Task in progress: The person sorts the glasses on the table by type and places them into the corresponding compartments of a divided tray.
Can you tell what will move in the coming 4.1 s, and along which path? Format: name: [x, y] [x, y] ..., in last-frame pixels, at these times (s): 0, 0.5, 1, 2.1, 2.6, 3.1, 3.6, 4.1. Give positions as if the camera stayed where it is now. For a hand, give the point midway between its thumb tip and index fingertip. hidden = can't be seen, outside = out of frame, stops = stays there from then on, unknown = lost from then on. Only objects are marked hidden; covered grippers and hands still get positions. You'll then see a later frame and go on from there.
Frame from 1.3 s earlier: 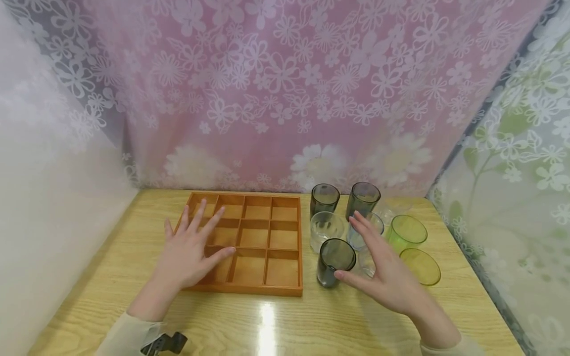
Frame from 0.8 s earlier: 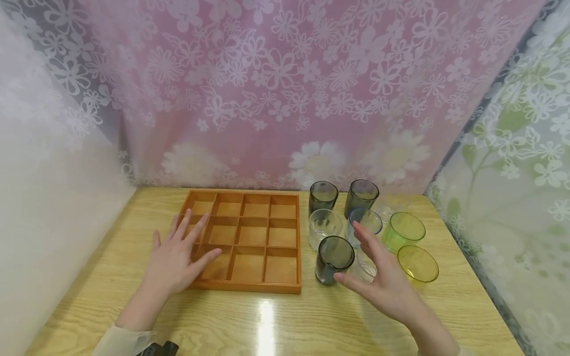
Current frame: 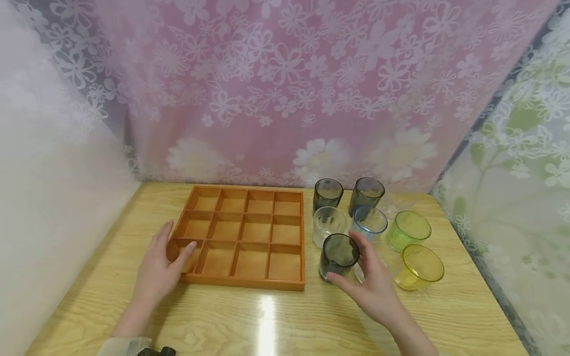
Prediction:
dark smoky glass: [338, 257] [339, 257] [336, 257] [330, 258] [329, 245] [322, 225] [307, 204] [298, 192]
left hand: [189, 231] [178, 239] [178, 242] stops
right hand: [344, 252] [344, 251] [339, 251] [328, 255] [327, 243] [320, 223] [306, 202] [298, 187]

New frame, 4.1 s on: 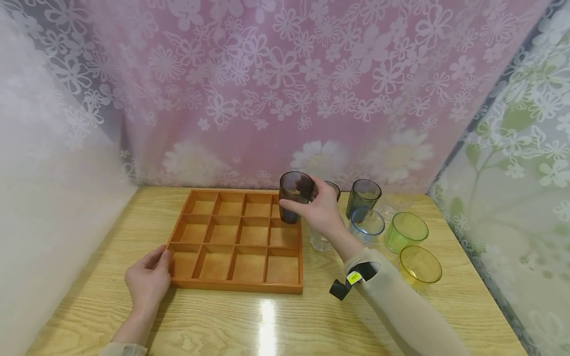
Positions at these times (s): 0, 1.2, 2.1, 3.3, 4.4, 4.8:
dark smoky glass: [295, 195] [283, 193] [286, 197] stops
right hand: [294, 189] [287, 187] [292, 182] [354, 228] [382, 253] [377, 257]

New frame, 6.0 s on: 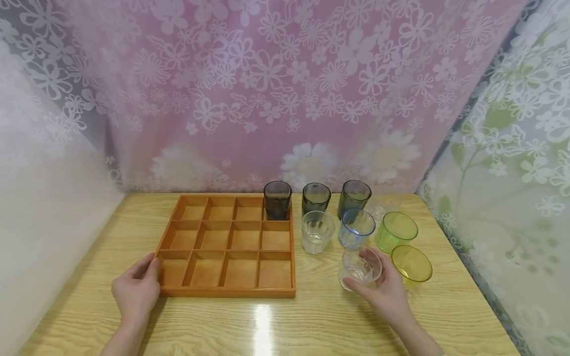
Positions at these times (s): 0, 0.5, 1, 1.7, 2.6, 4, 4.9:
pale pink clear glass: [360, 269] [356, 266] [347, 261] [319, 254] [288, 257] [276, 268] [276, 268]
right hand: [360, 264] [356, 259] [346, 256] [319, 250] [287, 255] [279, 263] [319, 260]

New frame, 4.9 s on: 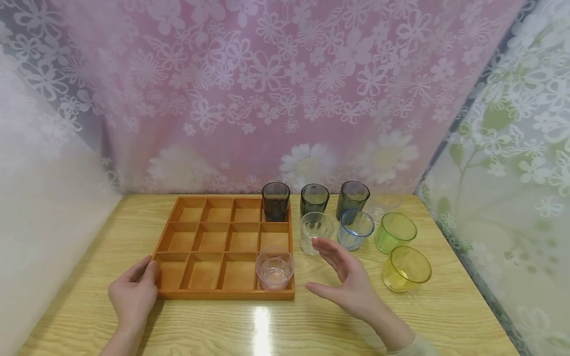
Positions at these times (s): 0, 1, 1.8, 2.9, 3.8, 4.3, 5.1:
yellow glass: [407, 268] [407, 268] [407, 269] [393, 251] [300, 220] [278, 216] [273, 225]
right hand: [318, 262] [413, 252] [411, 258] [393, 247] [300, 217] [278, 211] [275, 220]

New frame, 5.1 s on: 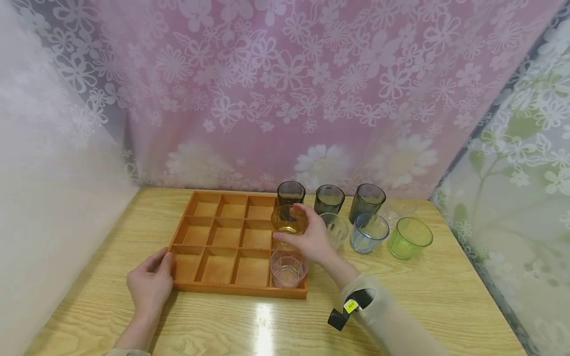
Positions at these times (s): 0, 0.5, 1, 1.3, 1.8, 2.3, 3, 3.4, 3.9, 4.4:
right hand: [291, 219] [292, 221] [291, 224] [292, 225] [300, 224] [326, 224] [358, 232] [361, 239] [353, 244] [341, 234]

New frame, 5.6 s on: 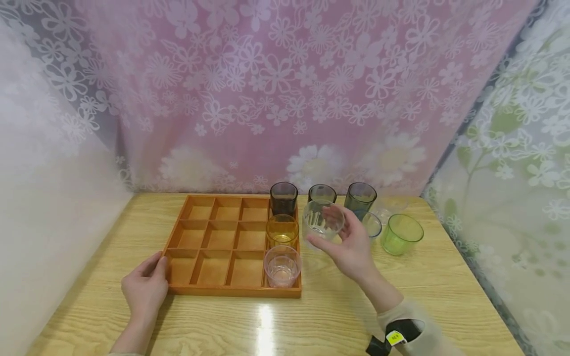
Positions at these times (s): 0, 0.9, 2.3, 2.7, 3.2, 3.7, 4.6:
clear faceted glass: [322, 223] [261, 240] [239, 260] [242, 261] stops
right hand: [324, 221] [262, 240] [243, 262] [244, 262] [253, 253] [283, 250] [362, 243]

